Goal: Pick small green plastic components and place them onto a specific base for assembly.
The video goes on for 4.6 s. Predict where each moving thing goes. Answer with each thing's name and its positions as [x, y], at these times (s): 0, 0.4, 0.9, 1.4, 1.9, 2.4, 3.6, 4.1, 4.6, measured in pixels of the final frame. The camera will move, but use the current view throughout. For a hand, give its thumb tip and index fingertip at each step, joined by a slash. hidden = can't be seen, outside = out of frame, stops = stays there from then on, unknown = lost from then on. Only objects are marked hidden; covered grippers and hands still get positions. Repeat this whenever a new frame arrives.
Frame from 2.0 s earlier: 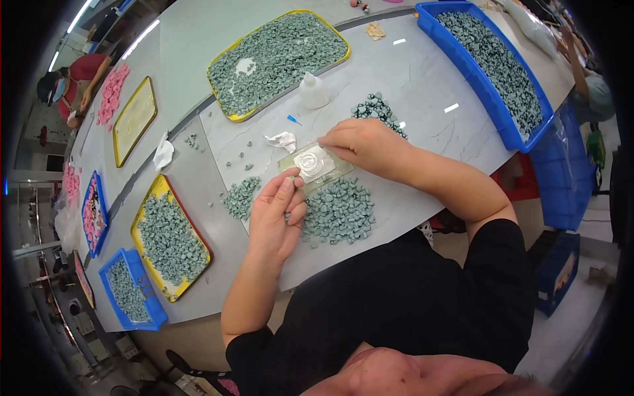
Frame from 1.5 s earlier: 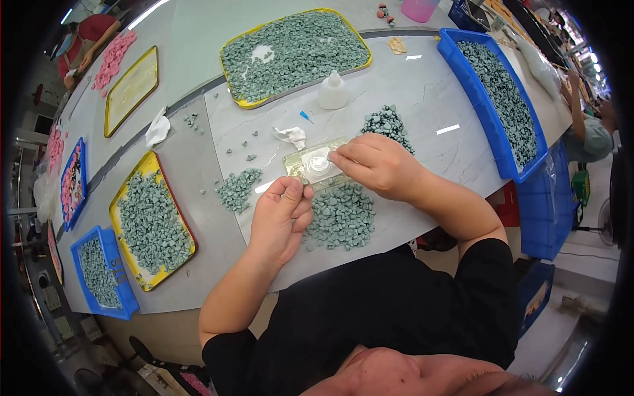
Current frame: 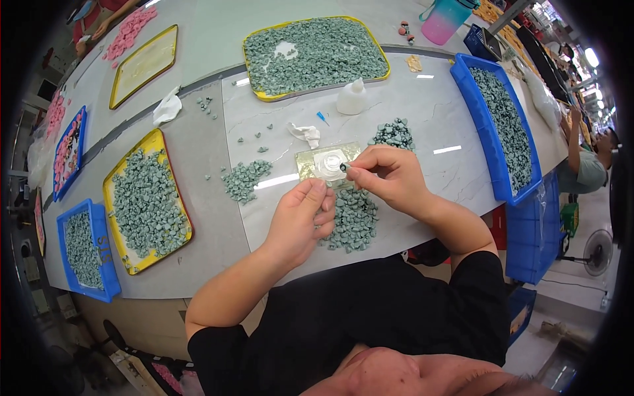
small green plastic component: [344, 167] [336, 182] [331, 188] [329, 190] hidden hidden hidden hidden hidden
small green plastic component: hidden hidden hidden hidden hidden hidden [334, 190] [342, 192] [356, 160]
left hand: [319, 180]/[327, 192] [322, 181]/[328, 198] [319, 187]/[322, 199] [317, 189]/[319, 202] [333, 195]/[332, 213] [327, 197]/[339, 193] [326, 192]/[340, 195] [332, 198]/[345, 192] [335, 196]/[342, 187]
right hand: [354, 177]/[352, 171] [347, 189]/[343, 179] [344, 197]/[337, 187] [340, 199]/[331, 185] [375, 142]/[367, 131] [382, 146]/[372, 138] [354, 196]/[344, 183] [362, 203]/[353, 189] [375, 170]/[366, 156]

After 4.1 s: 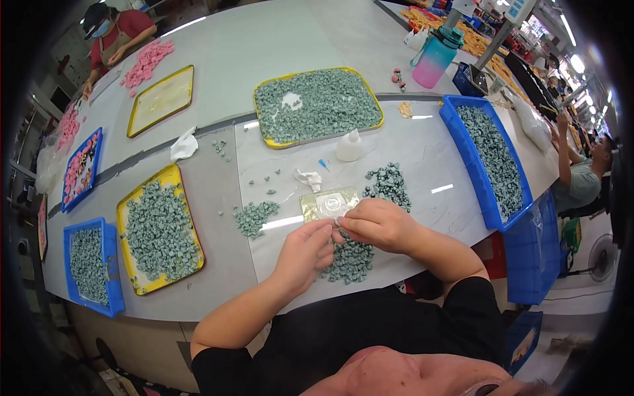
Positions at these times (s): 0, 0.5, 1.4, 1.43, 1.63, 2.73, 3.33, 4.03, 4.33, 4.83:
small green plastic component: [336, 224] [347, 198] [336, 203] [336, 203] [332, 206] [327, 221] [330, 223] hidden hidden hidden
left hand: [328, 229]/[339, 224] [331, 228]/[337, 220] [313, 216]/[317, 226] [312, 215]/[317, 226] [311, 214]/[317, 226] [317, 221]/[320, 229] [322, 225]/[325, 229] [319, 225]/[325, 226] [321, 222]/[331, 228] [322, 226]/[332, 228]
right hand: [352, 232]/[344, 220] [363, 206]/[354, 195] [344, 212]/[341, 200] [343, 212]/[341, 199] [338, 206]/[341, 209] [334, 227]/[330, 218] [340, 225]/[333, 220] [363, 195]/[357, 186] [340, 220]/[337, 209] [343, 222]/[337, 213]

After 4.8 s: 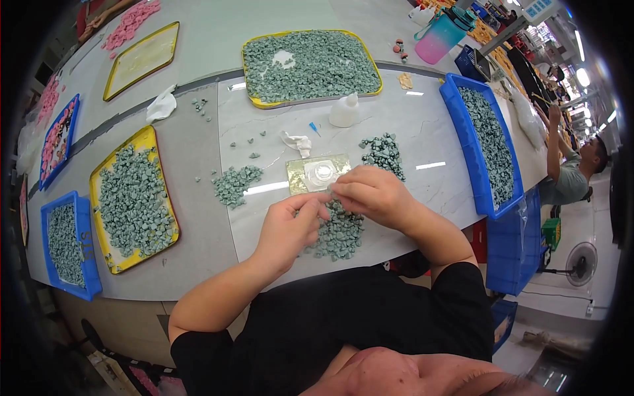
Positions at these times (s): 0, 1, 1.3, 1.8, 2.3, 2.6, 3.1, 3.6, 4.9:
small green plastic component: [332, 194] [328, 185] [322, 194] [319, 198] [327, 185] hidden hidden hidden hidden
left hand: [319, 201]/[330, 204] [308, 193]/[315, 205] [309, 194]/[317, 206] [309, 199]/[310, 209] [307, 197]/[308, 212] [309, 198]/[308, 212] [315, 198]/[314, 212] [317, 200]/[315, 209] [310, 196]/[322, 201]
right hand: [342, 198]/[338, 187] [334, 196]/[335, 187] [333, 204]/[332, 193] [330, 205]/[327, 197] [337, 190]/[333, 181] [355, 164]/[346, 152] [367, 159]/[357, 151] [370, 165]/[364, 156] [347, 185]/[340, 169]

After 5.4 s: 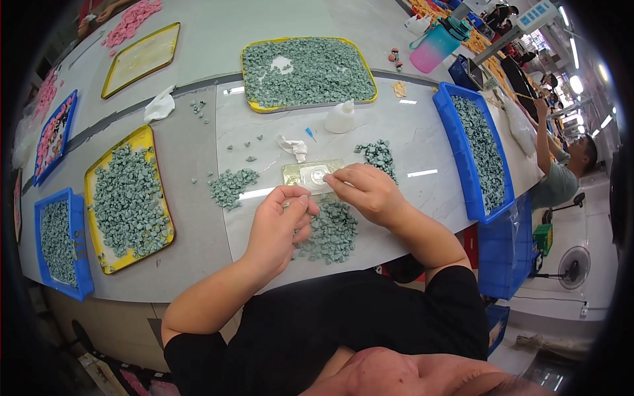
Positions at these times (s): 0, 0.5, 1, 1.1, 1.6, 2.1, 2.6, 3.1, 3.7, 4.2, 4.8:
small green plastic component: [325, 179] [330, 180] [331, 181] [331, 181] [328, 187] [325, 193] [317, 201] [317, 202] hidden hidden hidden
small green plastic component: hidden hidden hidden hidden hidden hidden hidden hidden hidden [355, 175] [328, 205]
left hand: [303, 198]/[307, 191] [306, 197]/[314, 190] [310, 196]/[318, 196] [311, 197]/[319, 196] [312, 200]/[315, 196] [305, 194]/[310, 206] [307, 197]/[312, 212] [308, 201]/[311, 212] [323, 211]/[323, 224] [311, 207]/[320, 206] [325, 212]/[331, 208]
right hand: [342, 191]/[332, 178] [339, 183]/[333, 183] [341, 183]/[334, 184] [340, 184]/[334, 185] [337, 193]/[333, 184] [335, 200]/[332, 191] [330, 211]/[326, 199] [325, 211]/[326, 202] [363, 166]/[355, 156] [357, 185]/[354, 173] [344, 218]/[337, 204]

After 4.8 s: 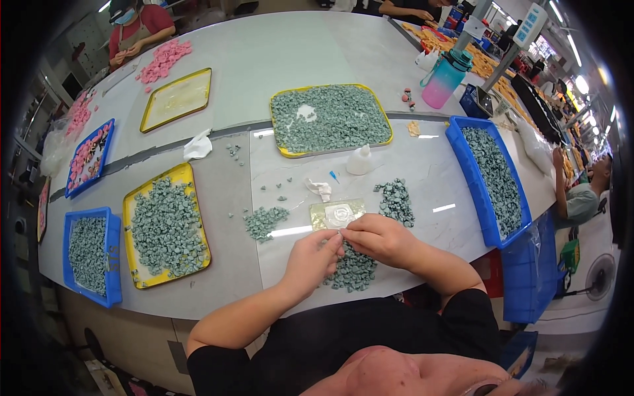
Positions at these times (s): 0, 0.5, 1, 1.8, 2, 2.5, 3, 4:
small green plastic component: [341, 233] [351, 220] [346, 211] [338, 221] [337, 223] [331, 232] [332, 233] hidden
left hand: [339, 238]/[344, 236] [334, 233]/[340, 229] [328, 227]/[330, 222] [323, 224]/[327, 237] [322, 223]/[327, 238] [323, 226]/[327, 243] [322, 230]/[326, 241] [336, 242]/[339, 245]
right hand: [354, 243]/[346, 231] [362, 231]/[355, 219] [361, 224]/[351, 211] [344, 227]/[343, 223] [344, 229]/[343, 222] [340, 240]/[338, 231] [337, 240]/[338, 231] [377, 192]/[370, 184]

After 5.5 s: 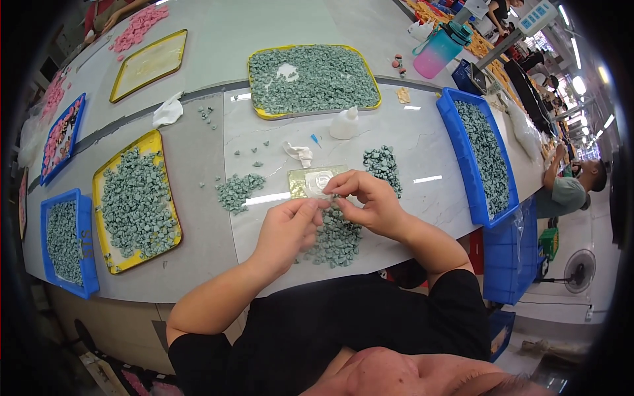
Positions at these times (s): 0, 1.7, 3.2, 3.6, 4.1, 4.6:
small green plastic component: [330, 198] [361, 222] [363, 222] [362, 218] [361, 175] [334, 182]
left hand: [314, 204]/[328, 206] [357, 219]/[349, 219] [355, 216]/[353, 224] [358, 216]/[356, 220] [326, 198]/[330, 195] [309, 194]/[313, 184]
right hand: [336, 204]/[334, 191] [372, 231]/[367, 222] [376, 232]/[370, 222] [373, 230]/[370, 220] [369, 187]/[370, 176] [350, 196]/[339, 183]

